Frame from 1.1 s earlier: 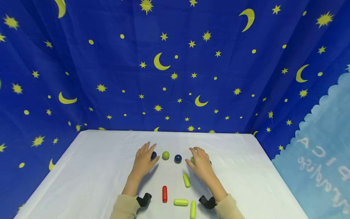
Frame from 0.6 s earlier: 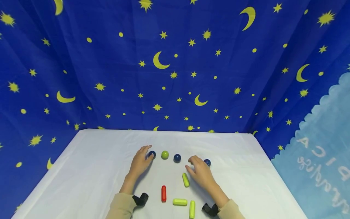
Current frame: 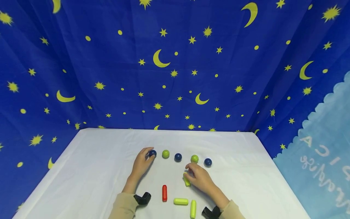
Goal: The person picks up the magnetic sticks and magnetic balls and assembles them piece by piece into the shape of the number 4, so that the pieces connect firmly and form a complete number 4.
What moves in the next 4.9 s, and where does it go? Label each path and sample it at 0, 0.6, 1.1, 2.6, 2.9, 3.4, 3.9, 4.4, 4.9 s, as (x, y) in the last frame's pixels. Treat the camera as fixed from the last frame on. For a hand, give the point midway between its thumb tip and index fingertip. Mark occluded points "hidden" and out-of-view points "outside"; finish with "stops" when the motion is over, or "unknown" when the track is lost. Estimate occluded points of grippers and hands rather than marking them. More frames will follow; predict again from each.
dark blue magnetic ball: (153, 154) (152, 154) (152, 155) (159, 161) (162, 163) (166, 166) (169, 168) stops
lime green magnetic stick: (186, 180) (187, 178) (188, 177) (190, 169) (190, 169) (187, 169) (181, 169) stops
left hand: (153, 151) (152, 153) (152, 154) (159, 161) (162, 163) (166, 166) (170, 168) stops
right hand: (183, 172) (182, 176) (184, 177) (185, 169) (185, 169) (182, 169) (177, 169) stops

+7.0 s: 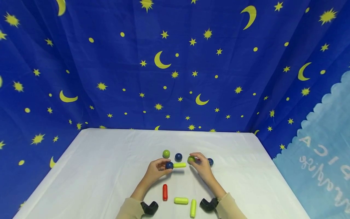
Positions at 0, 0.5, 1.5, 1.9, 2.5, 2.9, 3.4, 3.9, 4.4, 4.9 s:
dark blue magnetic ball: (169, 165) (169, 166) (168, 163) (168, 163) (168, 163) (166, 160) (165, 157) (167, 156) (169, 156) (170, 156)
lime green magnetic stick: (180, 165) (180, 165) (178, 163) (178, 163) (178, 163) (176, 163) (173, 164) stops
green magnetic ball: (191, 160) (191, 161) (191, 161) (189, 163) (188, 164) (185, 166) (180, 172) (174, 176) stops
left hand: (170, 165) (170, 166) (168, 163) (168, 163) (168, 162) (165, 159) (164, 157) (164, 156) (167, 158) (168, 159)
right hand: (189, 158) (188, 161) (188, 161) (186, 163) (184, 164) (182, 166) (176, 172) (171, 175) stops

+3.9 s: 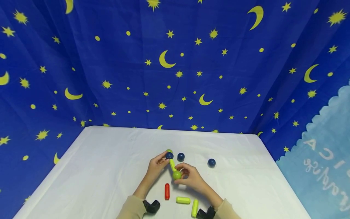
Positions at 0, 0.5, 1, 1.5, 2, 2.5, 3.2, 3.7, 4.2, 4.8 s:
lime green magnetic stick: (195, 208) (195, 208) (195, 208) (195, 208) (195, 208) (195, 208) (193, 209) (193, 208) (193, 199) (193, 185)
left hand: (167, 156) (170, 158) (171, 158) stops
right hand: (174, 175) (172, 175) (172, 175) (181, 178) (190, 191) (193, 200) (193, 205) (193, 206) (194, 198) (193, 186)

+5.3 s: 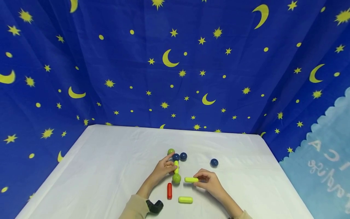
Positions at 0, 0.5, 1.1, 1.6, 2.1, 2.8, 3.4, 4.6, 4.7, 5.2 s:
left hand: (174, 160) (174, 160) (174, 160) (175, 161) (176, 161) (180, 170) (182, 180) stops
right hand: (192, 181) (190, 180) (189, 179) (188, 178) (189, 180) (189, 180) (189, 180) (190, 177) (190, 177) (204, 167)

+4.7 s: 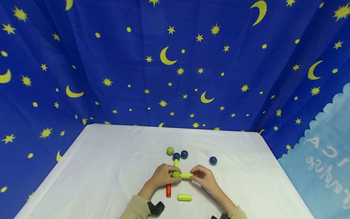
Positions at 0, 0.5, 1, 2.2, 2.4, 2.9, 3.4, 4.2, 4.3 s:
dark blue magnetic ball: (213, 160) (213, 160) (213, 160) (213, 161) (212, 162) (206, 166) (199, 171) (197, 174) (197, 174)
right hand: (189, 175) (203, 165) (212, 158) (210, 161) (209, 161) (203, 166) (195, 171) (193, 175) (193, 175)

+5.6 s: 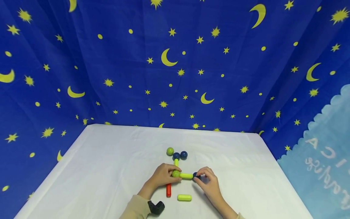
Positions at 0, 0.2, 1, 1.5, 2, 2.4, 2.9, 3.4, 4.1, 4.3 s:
lime green magnetic stick: (184, 197) (184, 197) (185, 197) (186, 196) (192, 182) (195, 174) (195, 165) stops
right hand: (194, 177) (193, 180) (181, 197) (182, 195) (188, 182) (192, 172) (192, 165) stops

